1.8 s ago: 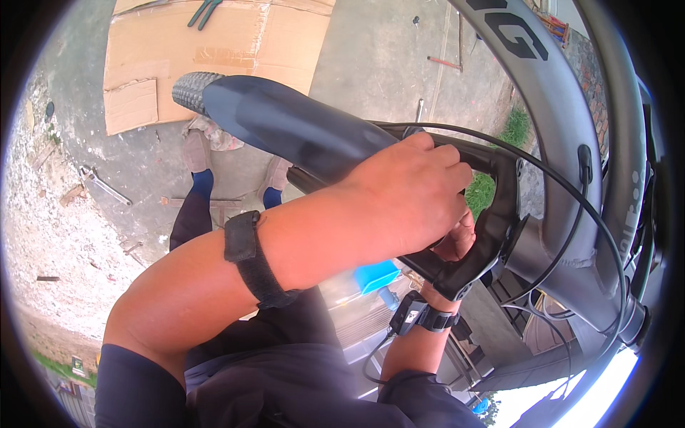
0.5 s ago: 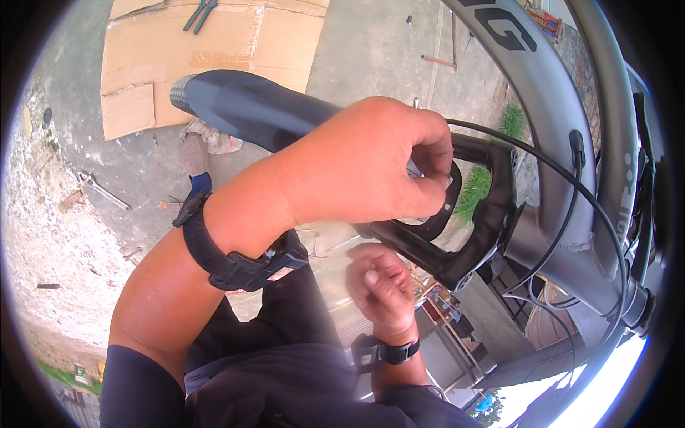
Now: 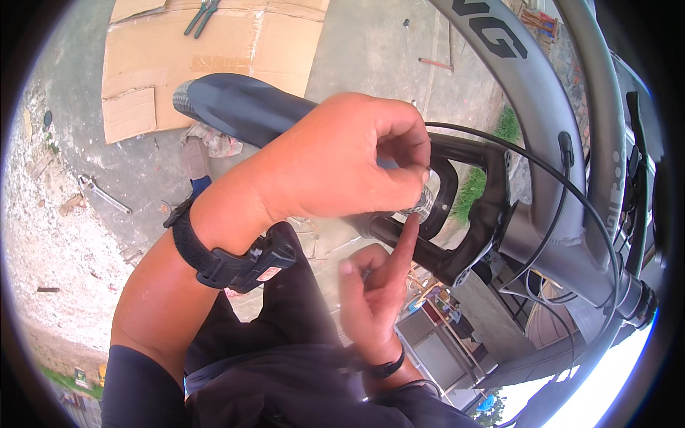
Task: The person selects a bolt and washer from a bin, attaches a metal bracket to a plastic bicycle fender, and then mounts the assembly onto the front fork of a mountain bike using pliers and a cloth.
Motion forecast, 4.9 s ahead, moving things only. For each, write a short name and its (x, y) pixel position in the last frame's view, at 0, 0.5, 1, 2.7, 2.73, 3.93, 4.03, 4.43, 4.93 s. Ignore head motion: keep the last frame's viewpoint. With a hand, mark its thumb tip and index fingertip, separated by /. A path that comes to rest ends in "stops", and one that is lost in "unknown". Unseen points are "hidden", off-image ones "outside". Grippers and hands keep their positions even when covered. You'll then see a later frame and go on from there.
black plastic fender with metal bracket: (262, 110) (262, 110) (262, 110) (203, 154) (200, 168) (394, 325) (390, 325) (383, 318) (382, 315)
left hand: (405, 180)/(414, 167) (400, 175)/(404, 161) (322, 262)/(322, 259) (120, 179)/(130, 145) (119, 196)/(128, 164) (376, 327)/(375, 313) (373, 327)/(373, 313) (339, 316)/(351, 296) (336, 324)/(340, 307)
right hand: (342, 263)/(414, 220) (333, 249)/(397, 200) (353, 225)/(302, 209) (318, 234)/(299, 224) (312, 230)/(293, 220) (405, 318)/(405, 314) (402, 316)/(403, 311) (384, 321)/(389, 319) (384, 317)/(381, 316)

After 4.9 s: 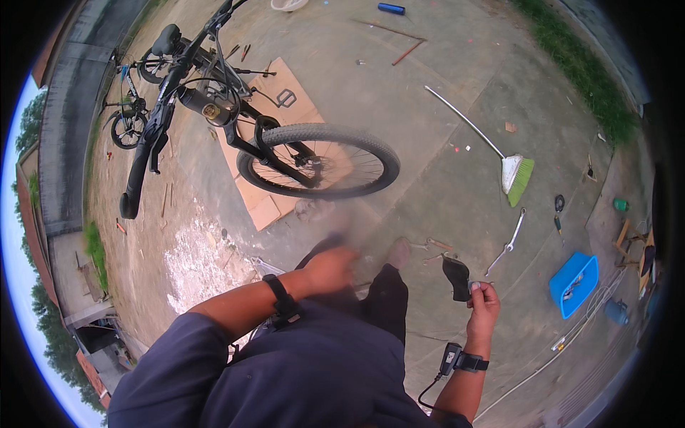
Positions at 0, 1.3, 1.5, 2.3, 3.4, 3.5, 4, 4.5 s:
black plastic fender with metal bracket: (457, 277) (488, 29) outside outside (196, 7) (197, 15) (215, 19) (212, 22)
right hand: (475, 285)/(473, 287) (521, 23)/(521, 28) outside outside outside (197, 6)/(198, 7) (209, 12)/(211, 12) (204, 15)/(207, 13)

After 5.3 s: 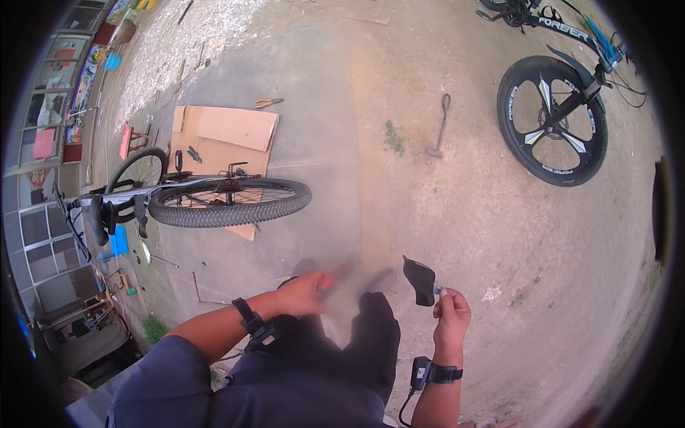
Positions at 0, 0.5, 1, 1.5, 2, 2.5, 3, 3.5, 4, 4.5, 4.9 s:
black plastic fender with metal bracket: (421, 280) (442, 89) outside outside (121, 45) (91, 109) (88, 143) (88, 152) (96, 149) (127, 147) (139, 151)
red-banded pliers: (332, 278) (219, 117) (171, 83) (154, 79) (120, 96) (111, 114) (107, 122) (98, 117) (98, 116) (138, 129) (158, 140)
left hand: (322, 306)/(320, 284) (274, 191)/(280, 168) (222, 105)/(218, 123) (195, 80)/(198, 102) (150, 86)/(156, 105) (136, 97)/(143, 106) (126, 105)/(132, 109) (118, 99)/(124, 99) (122, 102)/(132, 97) (160, 116)/(169, 115) (184, 126)/(190, 129)
right hand: (444, 290)/(440, 291) (494, 72)/(491, 82) outside outside (117, 39)/(119, 38) (88, 106)/(90, 106) (86, 144)/(88, 142) (85, 158)/(86, 156) (92, 157)/(93, 156) (125, 153)/(126, 152) (136, 157)/(137, 157)

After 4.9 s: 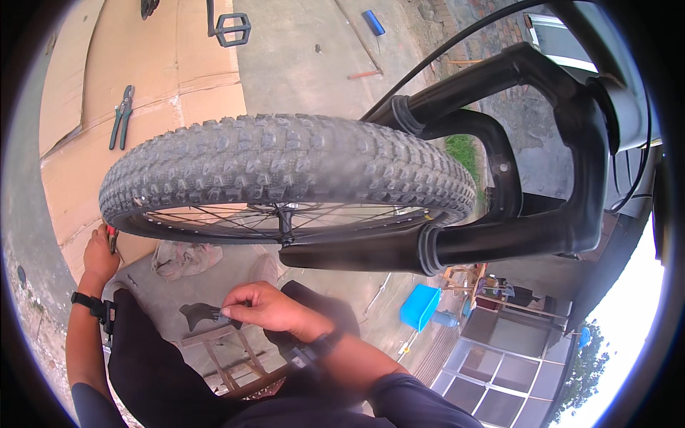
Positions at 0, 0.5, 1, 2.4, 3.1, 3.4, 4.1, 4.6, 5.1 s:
black plastic fender with metal bracket: (201, 315) (217, 310) (221, 304) (246, 303) (246, 311) (237, 310) (217, 307) (211, 312) (225, 363)
dirty gray cloth rag: (186, 258) (186, 258) (164, 268) (452, 245) (456, 243) (459, 216) (54, 207) (82, 236) (89, 228)
left hand: (110, 250)/(105, 228) (136, 251)/(137, 241) (159, 273)/(161, 260) (467, 209)/(474, 189) (461, 206)/(471, 201) (435, 154)/(444, 149) unknown
right hand: (226, 312)/(228, 314) (258, 319)/(257, 317) (258, 313)/(255, 314) (275, 297)/(273, 301) (266, 306)/(266, 309) (261, 304)/(260, 307) (261, 311)/(261, 313) (263, 316)/(262, 319) (263, 336)/(256, 336)

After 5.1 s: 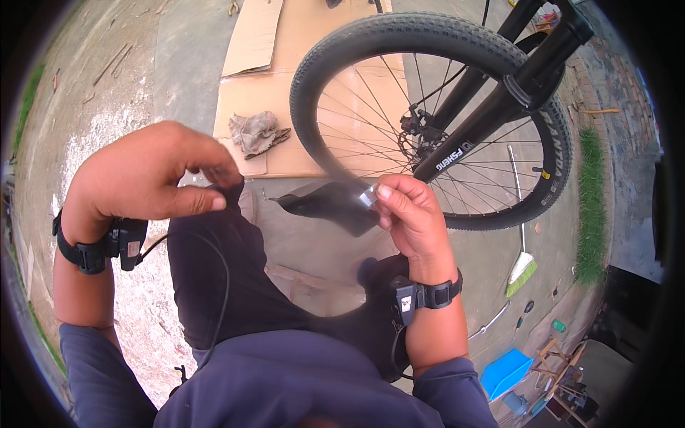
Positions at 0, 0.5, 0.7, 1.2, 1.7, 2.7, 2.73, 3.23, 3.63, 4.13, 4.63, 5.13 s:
black plastic fender with metal bracket: (330, 204) (313, 258) (316, 266) (175, 118) (206, 155) (276, 196) (277, 198) (293, 213) (295, 209) (278, 179) (246, 212) (286, 380)
red-banded pliers: (278, 137) (278, 137) (278, 137) (278, 137) (278, 137) (278, 137) (278, 137) (278, 137) (268, 131) (228, 136) (134, 176) (143, 365)
dirty gray cloth rag: (254, 133) (254, 133) (254, 133) (254, 133) (254, 133) (254, 133) (254, 133) (254, 117) stops
left hand: (216, 205)/(227, 182) (269, 284)/(268, 258) (306, 252)/(309, 230) (137, 97)/(148, 86) (189, 142)/(195, 148) (264, 178)/(268, 183) (265, 177)/(269, 183) (256, 150)/(259, 139) (256, 148)/(260, 137) (219, 169)/(230, 165) (145, 206)/(177, 176) (154, 308)/(186, 290)
right hand: (382, 186)/(374, 194) (363, 213)/(355, 222) (355, 219)/(348, 229) (332, 177)/(326, 174) (296, 188)/(292, 185) (283, 169)/(281, 173) (284, 170)/(283, 174) (303, 179)/(303, 183) (301, 175)/(300, 178) (278, 159)/(276, 161) (244, 187)/(249, 185) (268, 370)/(275, 353)

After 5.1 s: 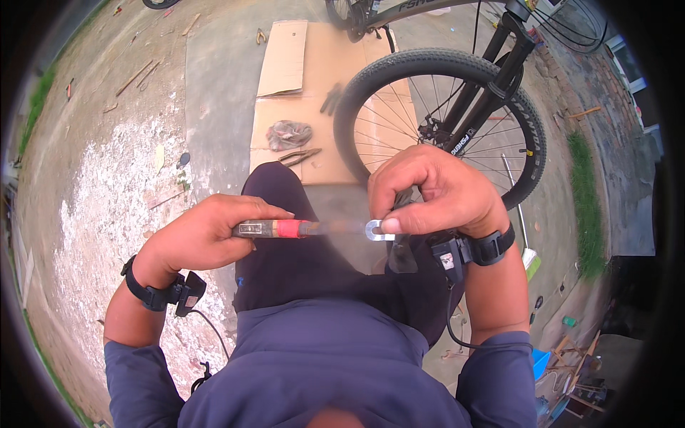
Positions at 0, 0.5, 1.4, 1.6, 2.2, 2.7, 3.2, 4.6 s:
black plastic fender with metal bracket: (402, 246) (426, 290) (430, 298) (426, 297) (408, 241) (437, 219) (439, 216) (411, 255)
red-banded pliers: (291, 228) (308, 271) (309, 289) (309, 292) (318, 287) (338, 288) (349, 284) (367, 279)
left hand: (243, 243)/(289, 217) (255, 274)/(301, 251) (261, 295)/(301, 267) (264, 301)/(293, 277) (303, 304)/(304, 282) (325, 307)/(329, 288) (334, 305)/(339, 288) (365, 292)/(370, 277)
right hand: (393, 231)/(391, 227) (409, 280)/(406, 272) (407, 289)/(404, 281) (402, 288)/(399, 281) (398, 273)/(397, 242) (393, 268)/(409, 234) (401, 261)/(423, 226) (406, 272)/(436, 225)

